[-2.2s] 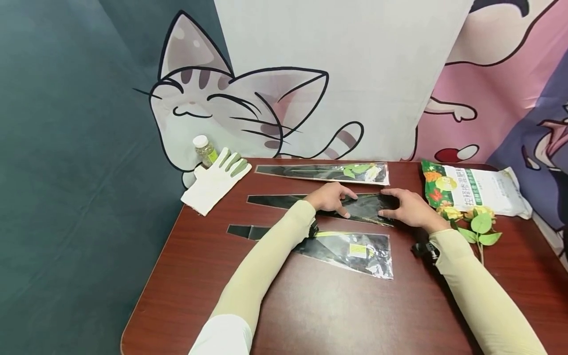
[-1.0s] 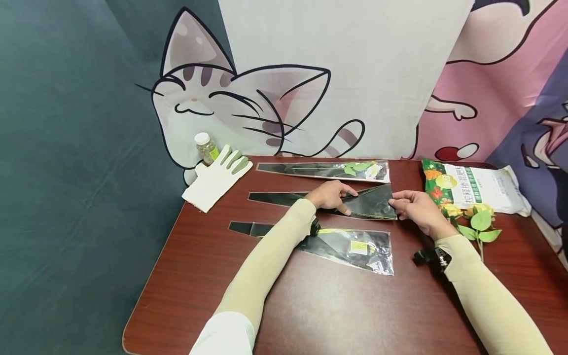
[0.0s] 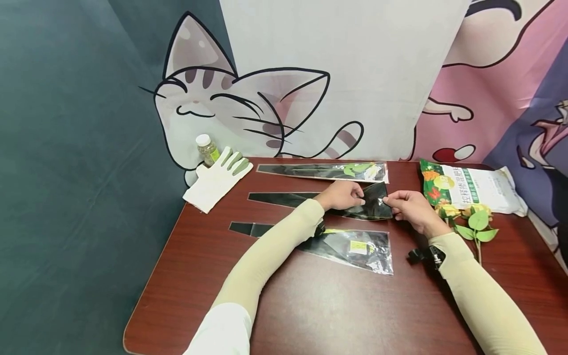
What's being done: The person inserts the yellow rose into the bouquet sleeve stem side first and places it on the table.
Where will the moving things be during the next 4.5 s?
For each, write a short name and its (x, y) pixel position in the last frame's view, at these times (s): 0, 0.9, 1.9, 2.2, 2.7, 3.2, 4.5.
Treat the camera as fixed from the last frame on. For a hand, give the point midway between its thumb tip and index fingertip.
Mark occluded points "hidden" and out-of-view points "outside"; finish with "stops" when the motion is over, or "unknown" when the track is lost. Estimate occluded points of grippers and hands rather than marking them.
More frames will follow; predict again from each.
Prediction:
yellow rose: (450, 221) (450, 221) (450, 221) (450, 221) (450, 221) (450, 221) (451, 247)
left hand: (365, 201) (378, 195) stops
right hand: (385, 202) (379, 203) (381, 203) (381, 203) (384, 201) (390, 202) (439, 234)

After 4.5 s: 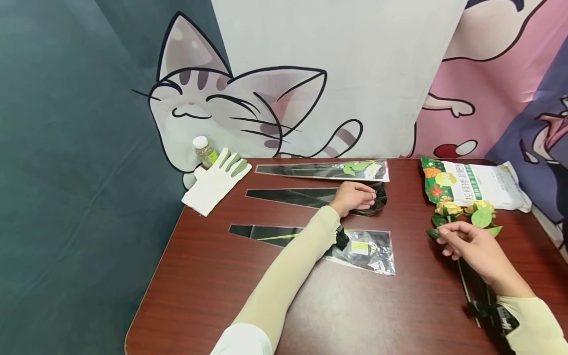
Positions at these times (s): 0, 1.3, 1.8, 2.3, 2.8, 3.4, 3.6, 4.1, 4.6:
yellow rose: (454, 247) (453, 249) (454, 243) (446, 221) (436, 200) (433, 177) (430, 174) (427, 168) (433, 164)
right hand: (441, 233) (457, 270) (457, 265) (445, 243) (432, 217) (423, 190) (420, 184) (415, 176) (420, 171)

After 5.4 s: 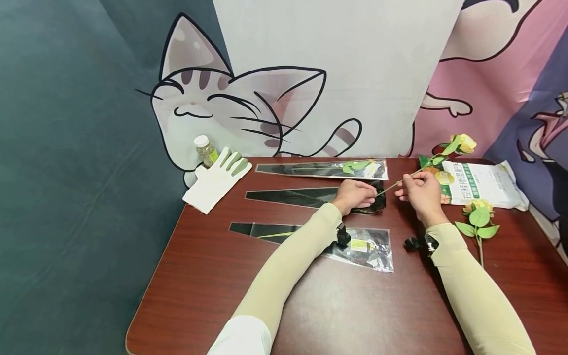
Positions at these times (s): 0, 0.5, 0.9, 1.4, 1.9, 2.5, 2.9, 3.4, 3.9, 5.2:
yellow rose: (424, 169) (419, 169) (416, 170) (412, 173) (410, 177) (410, 178) (412, 177) (409, 180) (406, 184) (393, 183)
left hand: (378, 192) (380, 188) (379, 184) (380, 182) (382, 184) (380, 183) stops
right hand: (409, 175) (405, 176) (399, 178) (393, 179) (391, 183) (398, 180) (407, 176) (407, 180) (401, 184) (391, 183)

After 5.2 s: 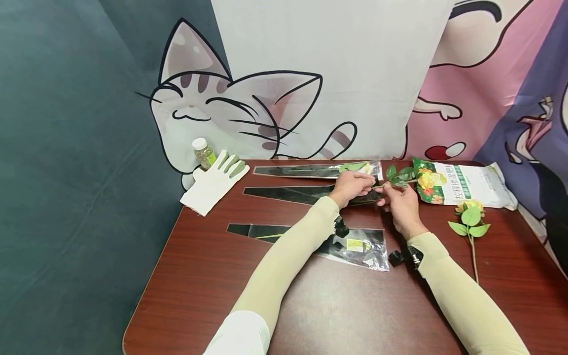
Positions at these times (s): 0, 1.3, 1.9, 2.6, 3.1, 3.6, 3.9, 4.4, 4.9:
yellow rose: (388, 183) (382, 184) (375, 183) (375, 183) (375, 182) (374, 182) (371, 185) (366, 188) (366, 188)

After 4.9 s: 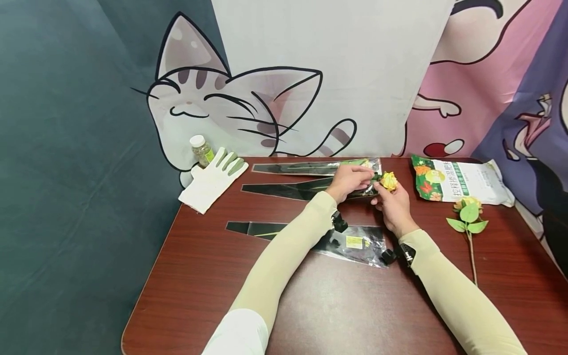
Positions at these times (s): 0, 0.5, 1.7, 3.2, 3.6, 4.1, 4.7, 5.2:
yellow rose: (366, 185) (365, 184) (358, 187) (352, 189) (350, 189) (348, 191) stops
right hand: (376, 181) (387, 178) (377, 186) (370, 189) (367, 188) (364, 191) (368, 196) (369, 188)

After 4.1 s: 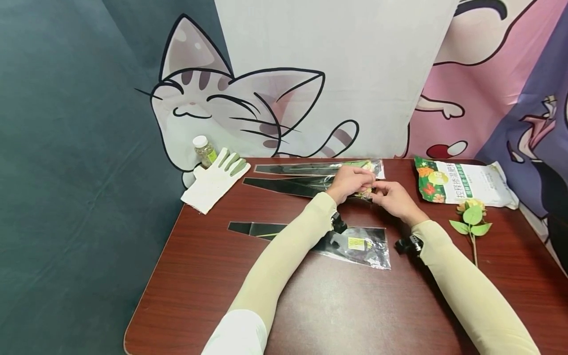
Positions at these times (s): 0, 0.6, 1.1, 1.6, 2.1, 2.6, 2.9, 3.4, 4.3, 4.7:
left hand: (375, 178) (379, 181) (374, 181) (375, 186) (362, 178) (354, 188) (353, 189) (353, 189) (342, 208) (344, 227)
right hand: (367, 192) (370, 197) (372, 190) (378, 192) (379, 189) (373, 191) (376, 189) (374, 199) (381, 213) (373, 226)

